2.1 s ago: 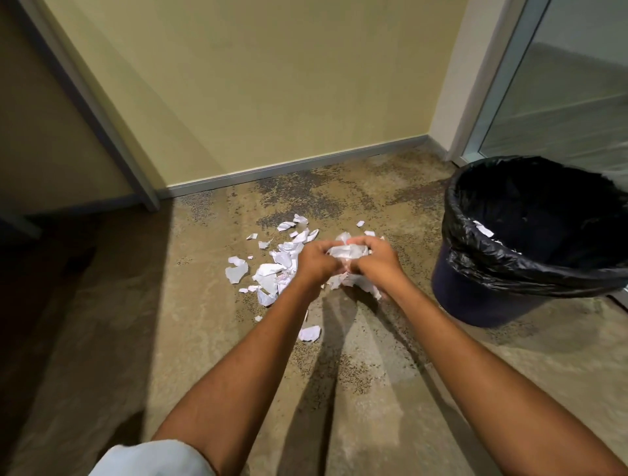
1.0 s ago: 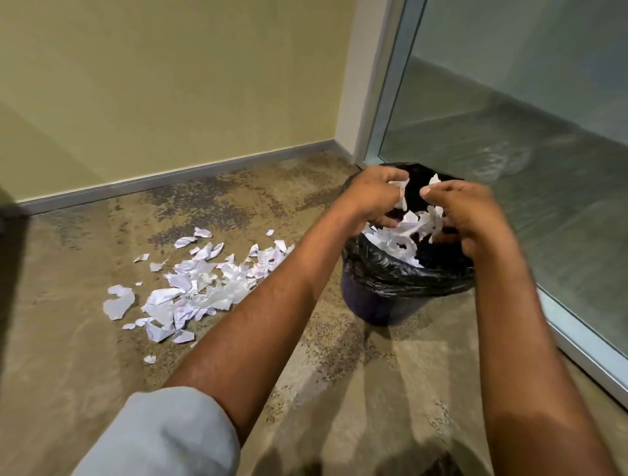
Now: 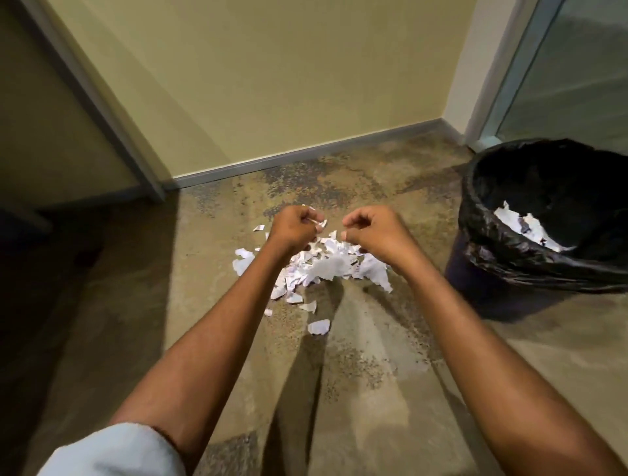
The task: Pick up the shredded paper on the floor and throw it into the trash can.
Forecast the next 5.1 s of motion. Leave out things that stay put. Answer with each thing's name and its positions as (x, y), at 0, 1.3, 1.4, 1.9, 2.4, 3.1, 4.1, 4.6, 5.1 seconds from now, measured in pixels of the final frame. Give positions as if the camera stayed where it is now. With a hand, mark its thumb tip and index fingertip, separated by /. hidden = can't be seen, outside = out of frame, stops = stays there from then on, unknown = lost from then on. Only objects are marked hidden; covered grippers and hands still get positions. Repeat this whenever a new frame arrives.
handful of white paper scraps: (299, 278) (282, 287) (283, 286) (301, 272) (308, 271) (330, 240) (564, 140) (561, 215) (516, 222)
left hand: (317, 233)/(323, 227) (273, 304)/(272, 302) (275, 300)/(274, 301) (283, 291)/(282, 288) (300, 283)/(299, 282) (324, 253)/(324, 252) (522, 164)/(522, 160) (547, 196)/(557, 190) (448, 166)/(453, 159)
right hand: (342, 239)/(344, 230) (283, 309)/(281, 286) (285, 302)/(283, 290) (315, 281)/(329, 258) (311, 283)/(313, 267) (332, 258)/(335, 250) (532, 186)/(542, 151) (582, 208)/(580, 181) (482, 148)/(482, 142)

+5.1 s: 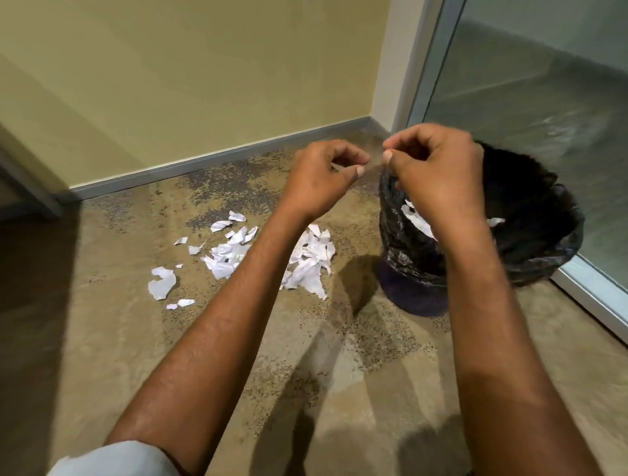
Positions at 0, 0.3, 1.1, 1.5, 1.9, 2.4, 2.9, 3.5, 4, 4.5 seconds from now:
handful of white paper scraps: (307, 272) (307, 272) (290, 276) (298, 279) (309, 264) (306, 268) (300, 255) (310, 183) (431, 131) (487, 168)
left hand: (360, 169)/(364, 162) (282, 224)/(283, 214) (282, 289)/(277, 256) (282, 270)/(282, 236) (291, 264)/(294, 251) (290, 263)/(294, 259) (284, 259)/(287, 253) (292, 193)/(293, 186) (406, 139)/(412, 130) (488, 181)/(481, 174)
right hand: (388, 151)/(387, 145) (299, 210)/(296, 205) (302, 289)/(291, 261) (313, 282)/(301, 279) (320, 268)/(318, 259) (306, 276)/(308, 256) (298, 268)/(295, 248) (305, 210)/(304, 181) (415, 163)/(429, 128) (479, 188)/(491, 154)

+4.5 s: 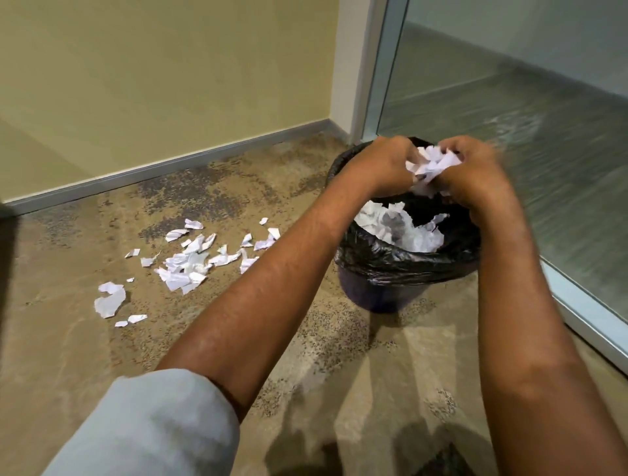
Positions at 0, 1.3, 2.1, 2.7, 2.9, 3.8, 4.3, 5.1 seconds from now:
handful of white paper scraps: (432, 165) (404, 215) stops
handful of white paper scraps: (253, 250) (253, 250) (262, 245) (270, 238) (272, 236) (265, 242) (262, 259) (285, 159)
left hand: (425, 177)/(421, 171) (237, 256)/(231, 234) (245, 258)/(245, 252) (258, 239)/(257, 212) (261, 235)/(265, 216) (251, 243)/(253, 246) (245, 265)/(250, 262) (254, 173)/(268, 164)
right hand: (420, 185)/(429, 151) (278, 245)/(268, 240) (286, 242)/(282, 232) (270, 245)/(272, 237) (277, 244)/(275, 233) (264, 245)/(259, 241) (254, 274)/(247, 255) (265, 185)/(252, 153)

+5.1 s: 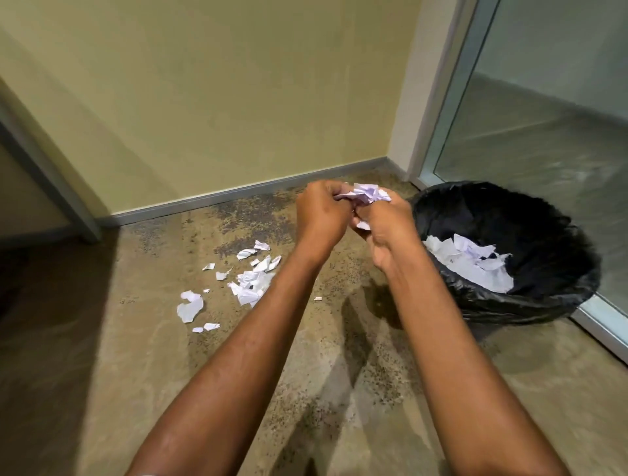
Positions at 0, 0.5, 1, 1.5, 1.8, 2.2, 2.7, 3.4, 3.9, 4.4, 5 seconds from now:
handful of white paper scraps: (365, 195) (488, 197) (467, 256) stops
handful of white paper scraps: (252, 285) (252, 285) (252, 285) (252, 285) (252, 285) (252, 285) (252, 285) (252, 285) (255, 286) (258, 290) (274, 248)
left hand: (346, 207)/(361, 200) (486, 215)/(492, 212) (448, 228)/(473, 190) (332, 216)/(339, 198) (256, 275)/(259, 264) (217, 332)/(213, 322) (205, 324)/(203, 322) (184, 308)/(194, 301) (233, 293)/(235, 268) (250, 297)/(253, 289) (269, 258)/(271, 250)
right hand: (356, 219)/(350, 191) (486, 224)/(477, 201) (503, 227)/(493, 213) (365, 191)/(362, 189) (316, 277)/(312, 279) (322, 300)/(318, 306) (309, 279)/(304, 281) (306, 270)/(295, 262) (276, 286)/(266, 271) (260, 295)/(251, 281) (279, 264)/(267, 246)

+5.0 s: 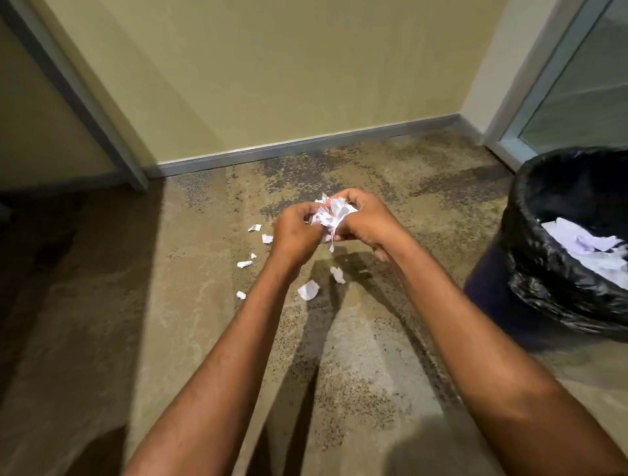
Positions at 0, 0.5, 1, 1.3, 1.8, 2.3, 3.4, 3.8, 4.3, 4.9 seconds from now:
handful of white paper scraps: (333, 215) (470, 140) outside (574, 248) stops
small bunch of white paper scraps: (338, 275) (338, 275) (338, 275) (338, 275) (338, 275) (332, 276) (307, 272) (325, 241) (322, 236) (323, 233)
few small white paper bits: (240, 294) (240, 294) (240, 294) (240, 294) (240, 294) (241, 296) (249, 260) (252, 256) (254, 250) (270, 236)
left hand: (330, 227)/(333, 217) (465, 160)/(475, 151) outside (610, 205)/(625, 167) (374, 204)/(377, 189) (250, 296)/(238, 284) (247, 263)/(245, 263) (254, 260)/(254, 239) (251, 250)/(255, 250) (262, 237)/(266, 233)
right hand: (342, 235)/(330, 212) (478, 172)/(480, 132) outside outside (438, 168)/(438, 162) (325, 283)/(319, 271) (308, 277)/(310, 270) (308, 219)/(315, 224) (312, 228)/(314, 235) (310, 234)/(323, 224)

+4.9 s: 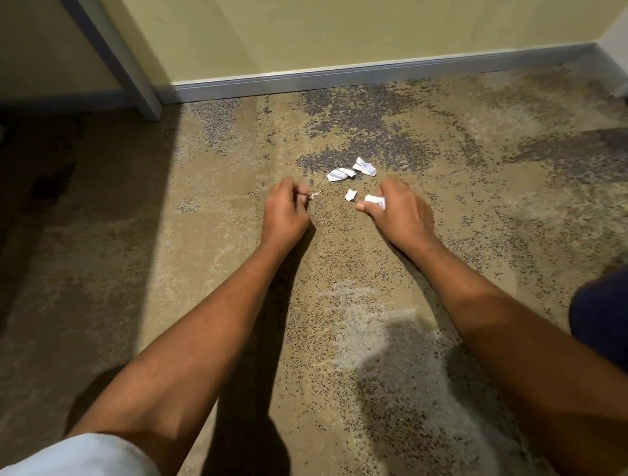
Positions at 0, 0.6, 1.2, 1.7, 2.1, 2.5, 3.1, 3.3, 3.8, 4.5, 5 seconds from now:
small bunch of white paper scraps: (376, 202) (368, 197) (364, 200) (302, 222) (348, 211) (477, 221) hidden hidden hidden hidden hidden
few small white paper bits: (306, 197) (275, 208) (276, 216) (270, 217) (278, 235) (262, 265) outside hidden outside hidden hidden
left hand: (297, 198)/(302, 194) (265, 191)/(274, 181) (288, 207)/(281, 204) (269, 196)/(266, 208) (283, 213)/(282, 226) (257, 239)/(271, 246) outside outside unknown
right hand: (361, 202)/(380, 190) (346, 187)/(353, 188) (364, 186)/(363, 183) (290, 222)/(293, 213) (353, 200)/(345, 204) (466, 206)/(472, 192) unknown

